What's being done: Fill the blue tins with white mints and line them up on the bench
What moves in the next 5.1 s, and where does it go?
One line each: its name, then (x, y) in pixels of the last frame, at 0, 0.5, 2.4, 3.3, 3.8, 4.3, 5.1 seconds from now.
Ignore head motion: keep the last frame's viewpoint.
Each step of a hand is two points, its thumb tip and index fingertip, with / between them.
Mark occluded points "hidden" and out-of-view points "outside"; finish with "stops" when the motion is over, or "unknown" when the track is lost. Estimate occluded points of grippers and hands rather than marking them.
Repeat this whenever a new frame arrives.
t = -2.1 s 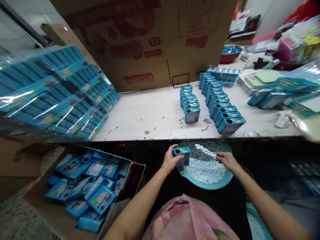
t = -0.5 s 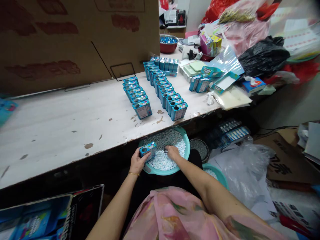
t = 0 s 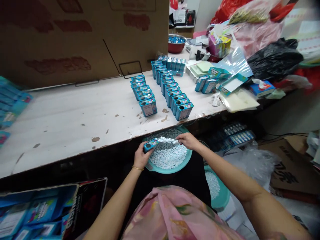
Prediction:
metal scoop: (170, 141) (163, 143) hidden (167, 147) (166, 146) (163, 145) (166, 152)
blue mint tin: (150, 146) (159, 147) (159, 148) (145, 147) (155, 149) (158, 149) (148, 147)
left hand: (153, 149)/(149, 143) (160, 149)/(158, 143) (161, 150)/(158, 144) (146, 149)/(141, 145) (158, 150)/(155, 144) (159, 151)/(158, 145) (150, 149)/(144, 144)
right hand: (178, 140)/(174, 141) (169, 141)/(169, 140) unknown

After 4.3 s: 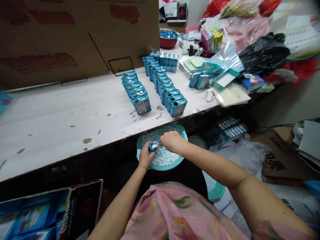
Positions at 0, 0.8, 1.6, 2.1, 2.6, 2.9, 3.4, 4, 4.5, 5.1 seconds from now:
metal scoop: (158, 142) (162, 149) (159, 144) (164, 140) (167, 138) (163, 133) (173, 130) (166, 149) (170, 148) (171, 145)
blue mint tin: (154, 147) (144, 146) (153, 148) (149, 147) (153, 146) (151, 139) (145, 110) stops
blue mint tin: hidden hidden hidden hidden hidden hidden hidden hidden (32, 212) (134, 187)
left hand: (155, 149)/(153, 143) (145, 147)/(139, 143) (154, 150)/(152, 144) (151, 151)/(147, 144) (157, 148)/(151, 142) (155, 140)/(150, 133) (133, 122)/(121, 114) (82, 199)/(66, 200) (45, 208)/(23, 215) (124, 189)/(127, 179)
right hand: (164, 141)/(163, 141) (164, 149)/(161, 149) (167, 143)/(166, 145) (175, 139)/(172, 141) (178, 137)/(173, 136) (179, 133)/(172, 130) (185, 132)/(179, 129) (172, 150)/(171, 150) (176, 150)/(175, 149) (178, 144)/(175, 144)

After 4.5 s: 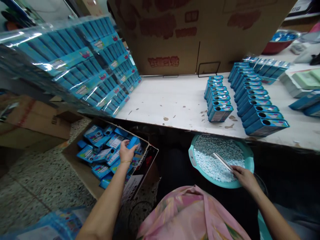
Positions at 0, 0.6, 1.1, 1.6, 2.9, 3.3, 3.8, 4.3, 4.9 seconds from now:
metal scoop: (224, 163) (227, 161) (216, 155) (227, 150) (215, 157) (226, 152) (229, 151) (214, 157) (229, 151)
blue mint tin: (134, 143) (180, 172) (182, 165) (203, 147) (199, 142) (206, 147) (209, 149) (202, 143) (206, 146)
left hand: (138, 144)/(131, 141) (174, 168)/(177, 161) (180, 171)/(181, 161) (203, 151)/(200, 144) (198, 145)/(196, 139) (206, 151)/(206, 144) (207, 153)/(209, 145) (200, 146)/(198, 140) (205, 149)/(204, 142)
right hand: (233, 170)/(229, 168) (240, 166)/(233, 163) (220, 160)/(215, 157) (238, 155)/(231, 151) (225, 161)/(219, 158) (243, 156)/(234, 155) (242, 155)/(237, 156) (220, 160)/(214, 157) (242, 156)/(233, 153)

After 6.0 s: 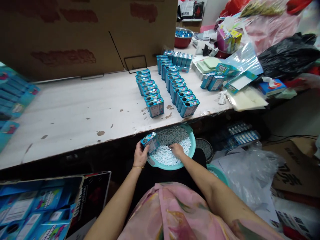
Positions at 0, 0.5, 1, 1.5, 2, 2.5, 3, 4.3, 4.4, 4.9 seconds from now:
metal scoop: (169, 147) (172, 139) (169, 139) (168, 149) (174, 143) (167, 143) (170, 144) (179, 148) stops
blue mint tin: (150, 143) (155, 143) (158, 145) (152, 143) (152, 143) (160, 146) (160, 147) (160, 113) stops
left hand: (148, 146)/(145, 141) (155, 147)/(152, 141) (157, 149)/(156, 142) (150, 148)/(146, 142) (151, 148)/(147, 142) (158, 151)/(158, 143) (156, 152)/(156, 144) (68, 184)/(56, 183) (72, 203)/(64, 199) (75, 209)/(71, 210)
right hand: (172, 148)/(169, 147) (180, 140)/(175, 139) (178, 139)/(176, 140) (173, 149)/(169, 149) (181, 143)/(176, 142) (175, 141)/(175, 142) (177, 142)/(177, 145) (186, 148)/(184, 148) stops

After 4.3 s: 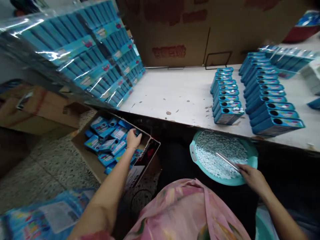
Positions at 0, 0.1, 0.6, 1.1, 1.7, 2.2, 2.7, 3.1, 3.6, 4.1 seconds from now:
metal scoop: (229, 162) (226, 160) (227, 163) (223, 157) (227, 157) (212, 150) (218, 155) (230, 151) (230, 153) (226, 152)
blue mint tin: hidden hidden (139, 152) (174, 151) (177, 159) (177, 159) (178, 173) (199, 148) (212, 150) (212, 150)
left hand: (143, 135)/(138, 130) (139, 147)/(136, 142) (139, 152)/(138, 151) (170, 149)/(171, 140) (176, 161)/(179, 152) (176, 165)/(180, 155) (175, 174)/(183, 165) (197, 151)/(196, 141) (212, 154)/(212, 145) (212, 154)/(211, 145)
right hand: (240, 169)/(235, 166) (236, 167)/(232, 164) (237, 169)/(231, 166) (238, 164)/(230, 161) (235, 161)/(230, 161) (219, 156)/(216, 152) (227, 161)/(222, 156) (241, 160)/(235, 155) (247, 156)/(239, 156) (239, 153)/(236, 154)

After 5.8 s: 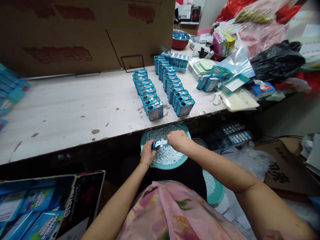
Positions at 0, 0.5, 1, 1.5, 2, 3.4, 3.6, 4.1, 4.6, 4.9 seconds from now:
metal scoop: (162, 143) (177, 141) (163, 148) (166, 141) (168, 140) (160, 142) (161, 142) (168, 141) (168, 148) (170, 145)
blue mint tin: (157, 145) (150, 144) (144, 142) (155, 143) (154, 144) (155, 145) (156, 145) (154, 145) (150, 144) (146, 144)
left hand: (157, 148)/(156, 141) (151, 147)/(146, 141) (146, 144)/(139, 139) (156, 146)/(153, 139) (154, 147)/(151, 141) (156, 147)/(154, 141) (156, 147)/(154, 141) (155, 147)/(152, 141) (150, 148)/(146, 142) (147, 147)/(143, 142)
right hand: (171, 139)/(170, 141) (185, 140)/(182, 142) (170, 148)/(167, 147) (177, 139)/(173, 141) (181, 138)/(177, 140) (169, 139)/(168, 141) (169, 140)/(169, 142) (180, 140)/(175, 141) (172, 148)/(169, 148) (177, 145)/(173, 145)

